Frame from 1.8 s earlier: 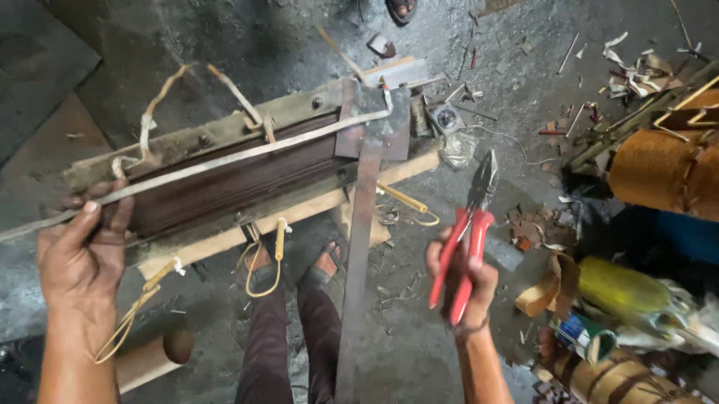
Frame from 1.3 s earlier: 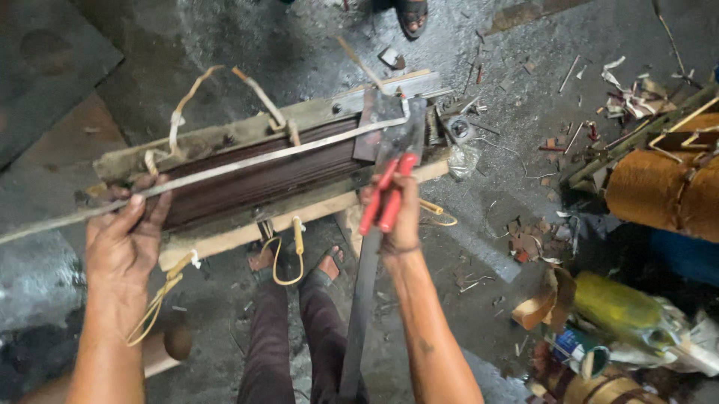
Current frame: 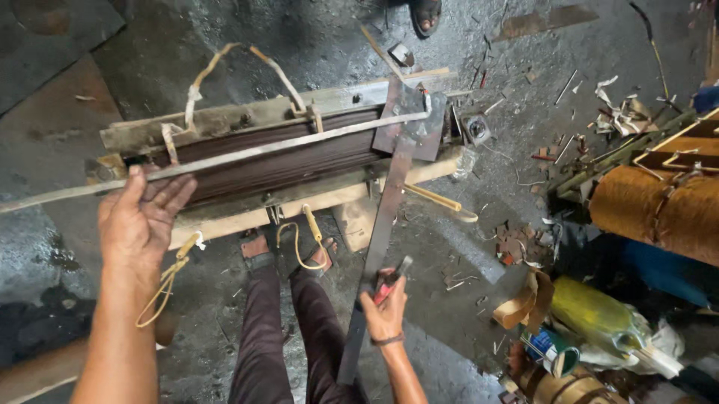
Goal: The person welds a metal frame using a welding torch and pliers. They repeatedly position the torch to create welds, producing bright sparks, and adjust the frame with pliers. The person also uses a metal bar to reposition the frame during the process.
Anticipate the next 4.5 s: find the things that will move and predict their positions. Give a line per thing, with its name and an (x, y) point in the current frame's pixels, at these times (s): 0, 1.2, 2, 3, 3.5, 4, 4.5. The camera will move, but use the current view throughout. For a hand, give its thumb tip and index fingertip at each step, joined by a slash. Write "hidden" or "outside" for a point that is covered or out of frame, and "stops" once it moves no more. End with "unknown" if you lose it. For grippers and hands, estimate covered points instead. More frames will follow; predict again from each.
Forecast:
red-handled pliers: (390, 283) (366, 334) (347, 320) (348, 308) (397, 176) (366, 162) (384, 170)
long thin metal strip with bent end: (219, 159) (202, 166) (206, 167) (207, 159) (211, 155) (217, 159) (223, 167)
flat metal bar with square plate end: (384, 219) (357, 247) (342, 232) (333, 242) (326, 255) stops
left hand: (136, 167)/(154, 169) (147, 171)/(149, 175) (145, 175)/(137, 177) (87, 165)/(79, 171) (95, 162)/(73, 173) (115, 166)/(82, 161) (127, 176)/(103, 177)
right hand: (366, 290)/(385, 272) (360, 355)/(375, 326) (343, 343)/(360, 314) (334, 332)/(352, 314) (375, 198)/(382, 187) (353, 215)/(379, 176) (377, 213)/(397, 188)

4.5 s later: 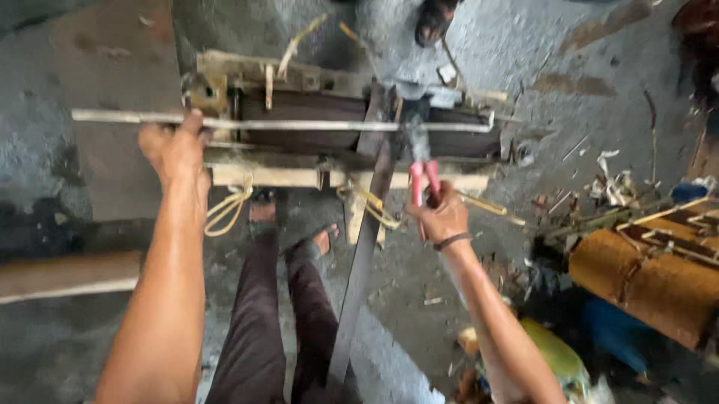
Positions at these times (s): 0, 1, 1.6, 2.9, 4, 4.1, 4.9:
red-handled pliers: (422, 168) (427, 167) (400, 162) (401, 206) (408, 182) (410, 174) (383, 238)
long thin metal strip with bent end: (283, 125) (277, 118) (278, 117) (266, 118) stops
left hand: (196, 106)/(173, 100) (196, 97)/(174, 94) (196, 94)/(173, 87) (172, 95)/(133, 73) (188, 89)/(156, 78) (188, 87)/(155, 78) (186, 92)/(146, 70)
right hand: (407, 204)/(428, 188) (405, 201)/(441, 182) (399, 209)/(427, 183) (378, 247)/(399, 232) (384, 232)/(415, 211) (387, 222)/(420, 204) (359, 284)/(363, 266)

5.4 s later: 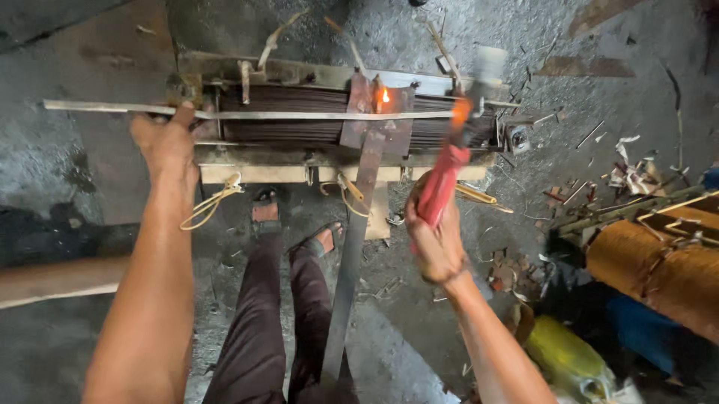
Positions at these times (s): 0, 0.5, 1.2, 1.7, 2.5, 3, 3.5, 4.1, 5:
red-handled pliers: (452, 157) (406, 166) (405, 155) (392, 172) (412, 178) (417, 195) (426, 178) (430, 168) (430, 168)
left hand: (193, 99)/(164, 85) (202, 107)/(176, 95) (198, 102)/(168, 86) (197, 102)/(169, 97) (194, 98)/(164, 94) (185, 97)/(149, 90) stops
right hand: (410, 217)/(409, 200) (409, 186)/(403, 195) (409, 187)/(396, 202) (396, 195)/(389, 206) (403, 213)/(397, 216) (400, 238)/(393, 229) (420, 213)/(420, 190) (422, 199)/(416, 204) (421, 202)/(415, 212)

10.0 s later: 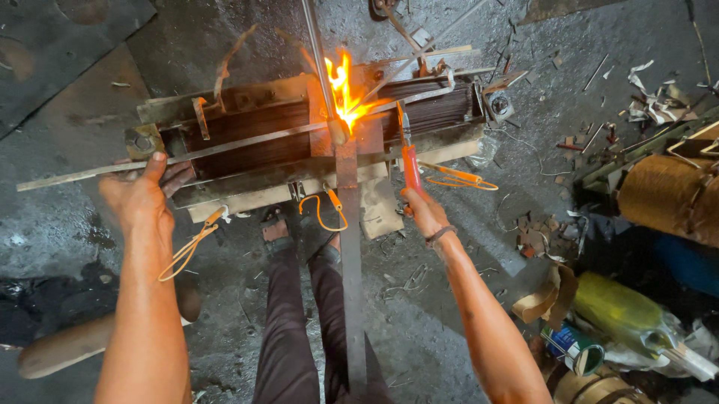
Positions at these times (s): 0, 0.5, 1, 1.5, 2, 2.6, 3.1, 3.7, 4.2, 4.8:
red-handled pliers: (408, 151) (406, 151) (406, 152) (410, 151) (420, 151) (424, 149) (425, 146) (429, 146) (432, 145) (433, 142)
left hand: (163, 154)/(130, 146) (161, 153)/(130, 145) (161, 152)/(128, 144) (166, 151)/(143, 144) (172, 145)/(147, 147) (175, 142)/(148, 139) (176, 139)/(153, 141) (179, 138)/(158, 142) (179, 139)/(163, 144) (182, 137)/(167, 139)
right hand: (407, 190)/(407, 206) (405, 191)/(403, 203) (405, 191)/(403, 201) (409, 190)/(405, 198) (418, 183)/(414, 197) (419, 179)/(416, 193) (423, 181)/(421, 193) (425, 179)/(423, 191) (427, 177)/(424, 188) (429, 174)/(426, 187)

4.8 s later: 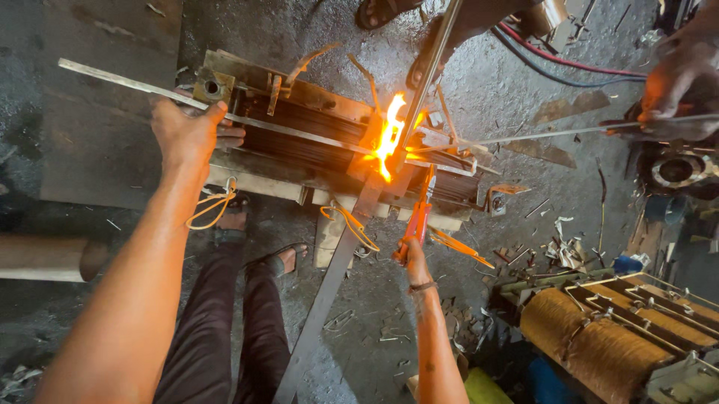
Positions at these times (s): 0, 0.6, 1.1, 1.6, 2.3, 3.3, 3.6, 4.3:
long thin metal strip with bent end: (267, 126) (268, 124) (274, 127) (282, 128) (280, 128) stops
left hand: (224, 100)/(206, 94) (224, 100)/(209, 94) (229, 99)/(213, 96) (230, 100)/(214, 100) (230, 102)/(220, 102) (225, 105)/(203, 96) (221, 105)/(202, 96) (221, 104)/(213, 104)

